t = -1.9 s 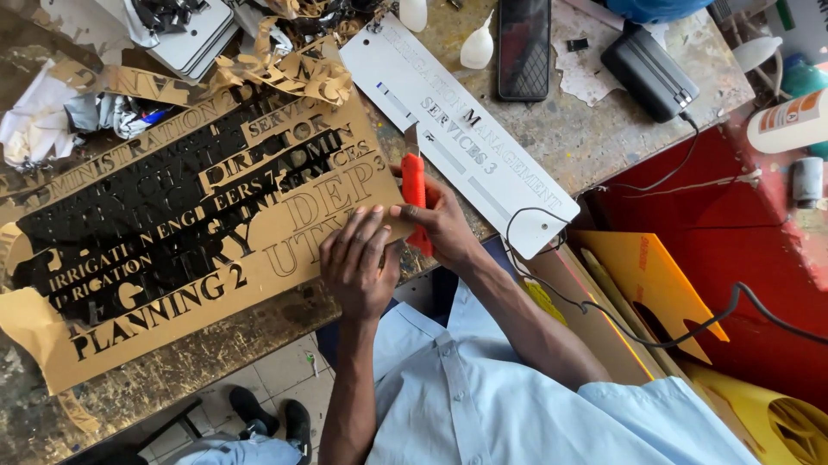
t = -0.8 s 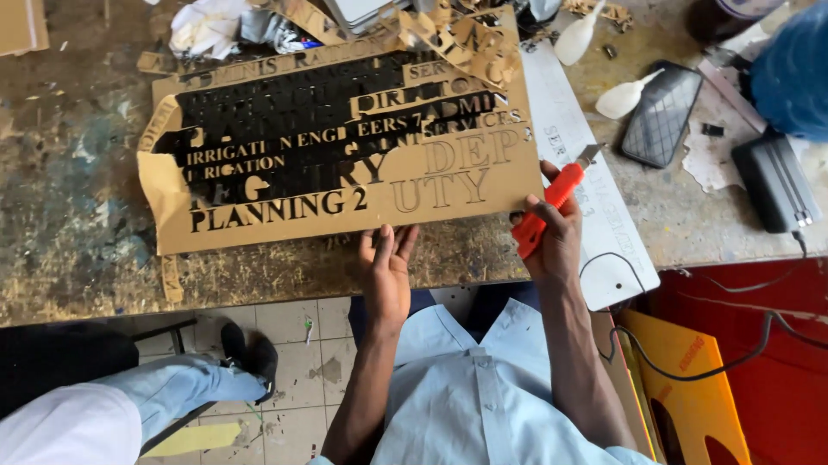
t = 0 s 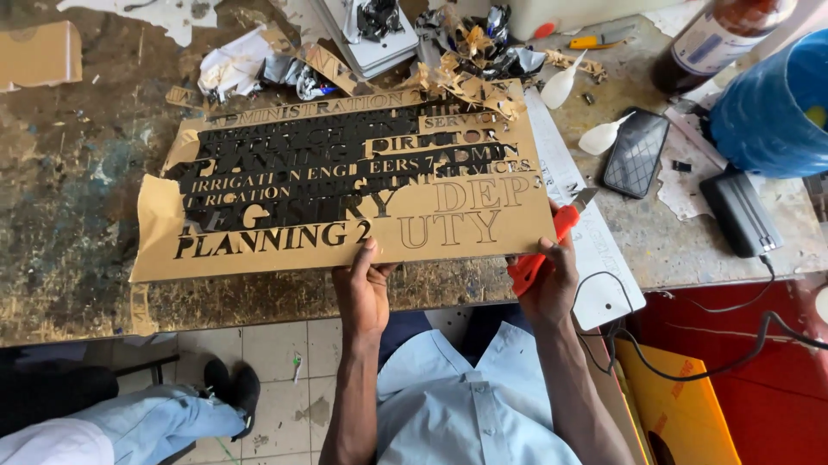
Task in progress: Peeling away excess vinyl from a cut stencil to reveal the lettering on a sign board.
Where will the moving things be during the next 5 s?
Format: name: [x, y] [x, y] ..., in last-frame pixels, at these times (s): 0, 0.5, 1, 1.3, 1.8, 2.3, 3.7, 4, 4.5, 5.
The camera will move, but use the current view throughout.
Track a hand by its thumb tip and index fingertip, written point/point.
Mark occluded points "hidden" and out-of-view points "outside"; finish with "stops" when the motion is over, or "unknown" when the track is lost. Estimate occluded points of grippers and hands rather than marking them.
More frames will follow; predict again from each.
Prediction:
black and tan lettered stencil sheet: [347, 183] [343, 163] [304, 95] [311, 120] [322, 175] [353, 178] [345, 193] [348, 191] [341, 191] [378, 162]
red utility knife: [549, 243] [579, 269] [546, 207] [521, 217] [507, 222] [505, 230] [469, 115] [458, 116] [479, 180] [525, 223]
left hand: [370, 242]/[357, 223] [389, 259]/[363, 231] [353, 189]/[328, 166] [367, 203]/[339, 182] [391, 229]/[357, 213] [400, 233]/[380, 221] [402, 235]/[386, 221] [404, 235]/[386, 220] [402, 239]/[378, 220] [422, 217]/[394, 197]
right hand: [542, 237]/[550, 202] [561, 257]/[574, 228] [538, 192]/[541, 173] [525, 195]/[519, 186] [509, 195]/[507, 198] [493, 208]/[495, 207] [476, 137]/[466, 116] [467, 133]/[453, 120] [492, 194]/[495, 156] [485, 222]/[494, 209]

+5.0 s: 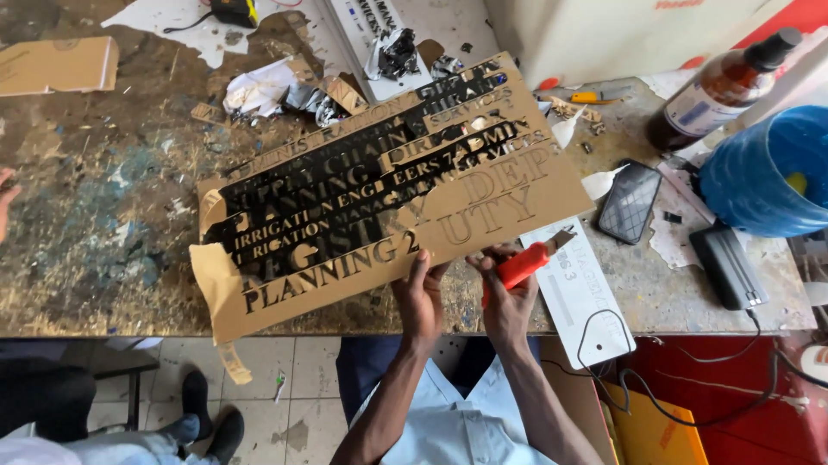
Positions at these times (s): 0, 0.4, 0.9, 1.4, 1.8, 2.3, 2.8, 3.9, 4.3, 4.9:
black and tan lettered stencil sheet: [388, 194] [377, 192] [381, 184] [390, 198] [418, 198] [416, 200] [412, 207] [406, 216] [412, 215] [397, 214]
red utility knife: [524, 264] [526, 216] [527, 200] [485, 232] [520, 224] [508, 231] [490, 238] [439, 310] [394, 291] [396, 281]
left hand: [425, 249]/[400, 228] [426, 235]/[420, 215] [316, 270]/[327, 256] [379, 280]/[371, 256] [350, 283]/[354, 257] [294, 302]/[312, 289] [305, 313]/[312, 307] [332, 305]/[326, 292] [342, 312]/[328, 305] [344, 309]/[326, 298]
right hand: [485, 260]/[495, 248] [484, 216]/[500, 205] [489, 199]/[505, 187] [450, 232]/[464, 209] [482, 228]/[494, 210] [474, 235]/[484, 219] [459, 243]/[467, 225] [431, 311]/[429, 278] [379, 288]/[385, 294] [345, 290]/[364, 286]

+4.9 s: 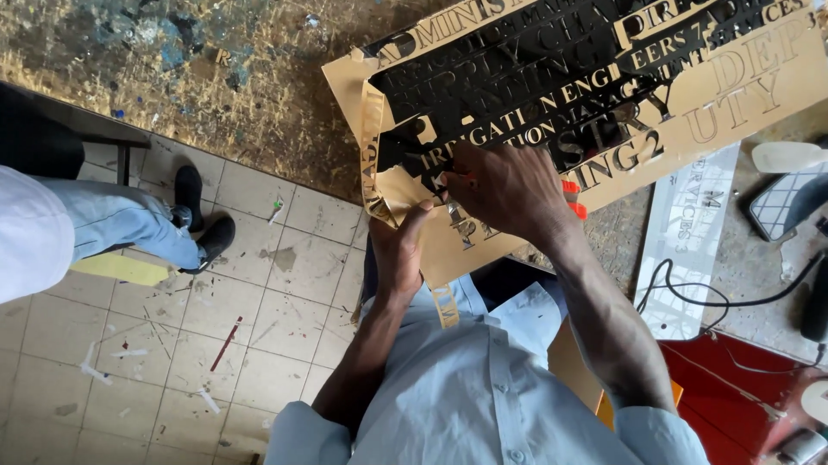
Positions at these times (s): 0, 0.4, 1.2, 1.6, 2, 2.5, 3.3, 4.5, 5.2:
red utility knife: [515, 190] [514, 189] [513, 189] [514, 190] [511, 187] [540, 201] [540, 197] [523, 153] [527, 174]
right hand: [445, 176]/[467, 178] [444, 175]/[464, 172] [440, 179]/[463, 173] [442, 180]/[467, 179] [443, 175]/[469, 177] [454, 178]/[465, 185] [467, 183]/[462, 191] [442, 166]/[449, 173] [478, 162]/[499, 162]

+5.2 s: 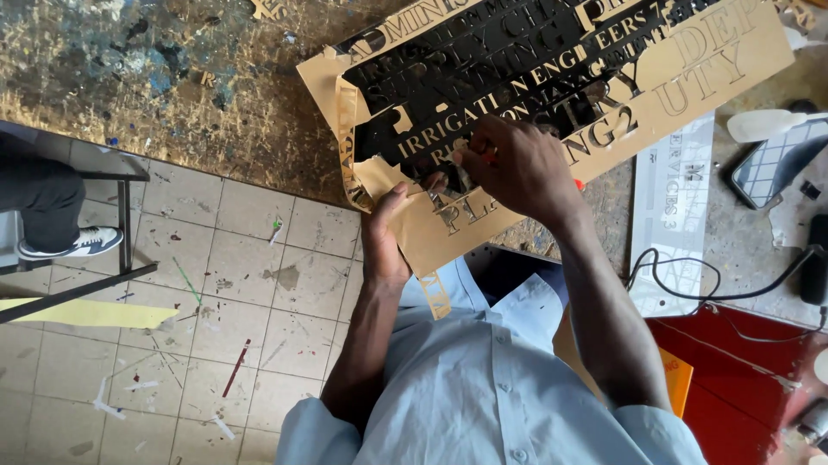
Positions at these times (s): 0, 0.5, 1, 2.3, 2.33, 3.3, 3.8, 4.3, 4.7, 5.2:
red utility knife: [505, 163] [513, 177] [533, 171] [543, 152] [544, 153] [519, 158] [534, 176] [531, 166] [530, 171] [531, 176]
left hand: [413, 185]/[411, 174] [412, 187]/[410, 173] [415, 183]/[415, 174] [420, 196]/[411, 172] [421, 196]/[412, 172] [391, 187]/[394, 168] [398, 192]/[399, 168] [389, 196]/[396, 176] [394, 197]/[398, 175] [401, 204]/[401, 177]

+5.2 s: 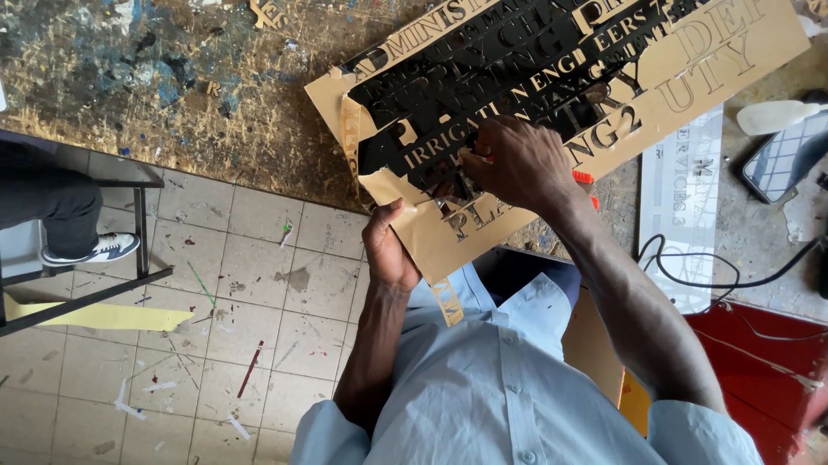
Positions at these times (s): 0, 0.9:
red utility knife: [530, 173] [524, 155]

